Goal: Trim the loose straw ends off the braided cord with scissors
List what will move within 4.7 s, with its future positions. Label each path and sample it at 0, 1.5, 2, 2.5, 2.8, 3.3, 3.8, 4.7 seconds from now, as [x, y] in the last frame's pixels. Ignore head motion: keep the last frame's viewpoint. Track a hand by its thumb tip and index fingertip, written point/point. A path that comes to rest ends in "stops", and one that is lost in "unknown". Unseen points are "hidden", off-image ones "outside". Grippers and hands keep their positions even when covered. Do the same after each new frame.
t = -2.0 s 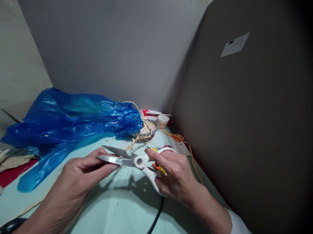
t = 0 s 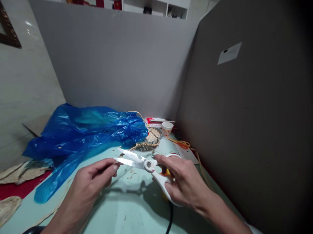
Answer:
white-handled scissors: [151, 167] [156, 156] [165, 151] [177, 146] [178, 145] [167, 131] [168, 121] [168, 124]
braided straw cord: [118, 163] [125, 161] [155, 196] [140, 183] [138, 171] [132, 147] [127, 150] [123, 166]
left hand: [123, 162]/[122, 164] [125, 166]/[123, 173] [142, 231]/[151, 219] [129, 200]/[130, 194] [131, 176]/[130, 176] [127, 162]/[128, 153] unknown
right hand: [169, 182]/[154, 166] [152, 170]/[152, 161] [154, 165]/[158, 148] [161, 155]/[169, 143] [163, 154]/[171, 143] [151, 136]/[163, 130] [151, 125]/[163, 122] [149, 129]/[161, 126]

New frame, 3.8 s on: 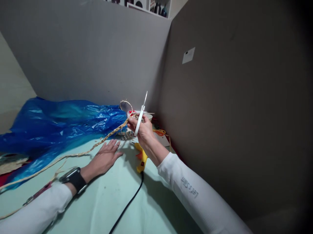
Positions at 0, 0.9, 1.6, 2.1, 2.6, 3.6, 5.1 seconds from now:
white-handled scissors: [142, 112] [141, 115] [139, 117] [133, 117] [133, 123] [133, 143] [127, 157]
braided straw cord: [105, 138] [101, 150] [94, 162] [83, 167] [90, 168] [105, 152] [103, 147]
right hand: [126, 116]/[138, 114] [123, 119]/[136, 116] [120, 124]/[132, 120] [115, 126]/[127, 121] [117, 131]/[127, 126] [126, 153]/[128, 145] [144, 161]/[130, 152]

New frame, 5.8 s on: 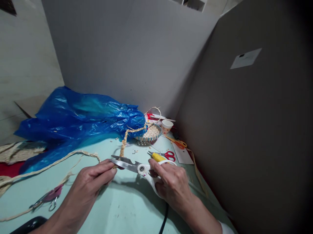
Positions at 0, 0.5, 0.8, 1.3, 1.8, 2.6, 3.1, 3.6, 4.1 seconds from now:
white-handled scissors: [145, 171] [144, 171] [146, 169] [153, 160] [158, 158] [160, 156] [168, 152] [174, 150] [175, 149]
braided straw cord: [121, 154] [124, 155] [122, 157] [129, 172] [136, 184] [135, 182] [132, 173] [131, 170] [130, 172]
left hand: [122, 168]/[124, 165] [122, 169]/[128, 167] [122, 167]/[126, 165] [130, 178]/[129, 189] [135, 186]/[134, 193] [131, 183]/[128, 197] [125, 177]/[126, 179] [120, 179]/[123, 170] [121, 179]/[121, 172]
right hand: [163, 179]/[149, 165] [162, 181]/[148, 162] [163, 177]/[149, 163] [138, 176]/[146, 162] [140, 177]/[150, 161] [142, 172]/[151, 160] [150, 161]/[157, 155] [157, 154]/[162, 152] [158, 152]/[163, 152]

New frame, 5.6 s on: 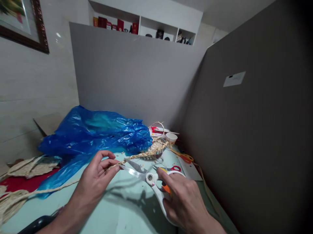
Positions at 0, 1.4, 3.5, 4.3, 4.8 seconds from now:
white-handled scissors: [152, 180] [150, 183] [162, 167] [172, 163] [159, 170]
braided straw cord: [122, 162] [127, 166] [131, 171] stops
left hand: [123, 161]/[113, 158] [125, 166]/[116, 163] [130, 174]/[125, 171] [127, 180]/[129, 176] [128, 173]/[125, 182]
right hand: [167, 195]/[156, 175] [171, 194]/[155, 175] [153, 177]/[156, 166] [159, 172]/[161, 164] [158, 182]/[155, 171]

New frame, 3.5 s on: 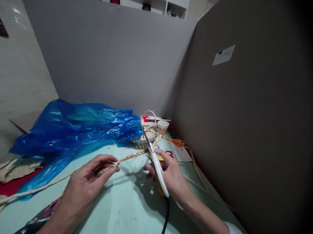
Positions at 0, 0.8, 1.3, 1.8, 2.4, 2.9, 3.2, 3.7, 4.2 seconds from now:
white-handled scissors: [153, 153] [162, 148] [150, 157] [146, 161] [145, 165] [143, 167] [143, 167] [148, 160] [159, 152]
braided straw cord: [120, 161] [123, 164] [120, 162] [114, 157] [108, 158] [113, 155] [115, 153] [117, 159] [127, 170]
left hand: [118, 164]/[114, 162] [117, 171]/[120, 166] [116, 164]/[115, 172] [113, 156]/[113, 165] [104, 156]/[99, 176] [112, 159]/[109, 172] [114, 160]/[111, 173] [111, 163]/[109, 180] [118, 175]/[120, 177]
right hand: [143, 164]/[147, 153] [148, 159]/[151, 151] [149, 168]/[146, 159] [155, 175]/[145, 161] [161, 179]/[148, 161] [163, 177]/[148, 159] [164, 175]/[149, 161] [159, 173]/[148, 163] [146, 158]/[149, 150]

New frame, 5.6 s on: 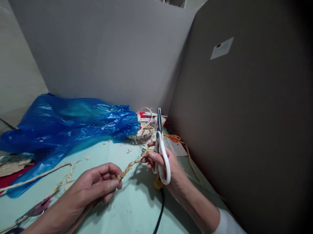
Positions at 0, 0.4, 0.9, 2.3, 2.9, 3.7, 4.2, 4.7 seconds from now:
white-handled scissors: [160, 143] [158, 143] [156, 144] [141, 160] [154, 148] [159, 146] [159, 146] [146, 158]
braided straw cord: [124, 173] [123, 173] [123, 170] [111, 160] [121, 167] [130, 177] [128, 178] [128, 179]
left hand: [123, 178]/[121, 182] [120, 177]/[120, 177] [122, 170]/[117, 178] [115, 169]/[112, 158] [122, 175]/[120, 174] [123, 184]/[125, 182] [124, 183]/[122, 183] [120, 189]/[127, 183]
right hand: [147, 152]/[149, 146] [145, 154]/[148, 146] [142, 155]/[146, 148] [159, 168]/[144, 154] [138, 158]/[145, 150] [141, 159]/[149, 148] [141, 160]/[150, 148] [126, 177]/[141, 158]

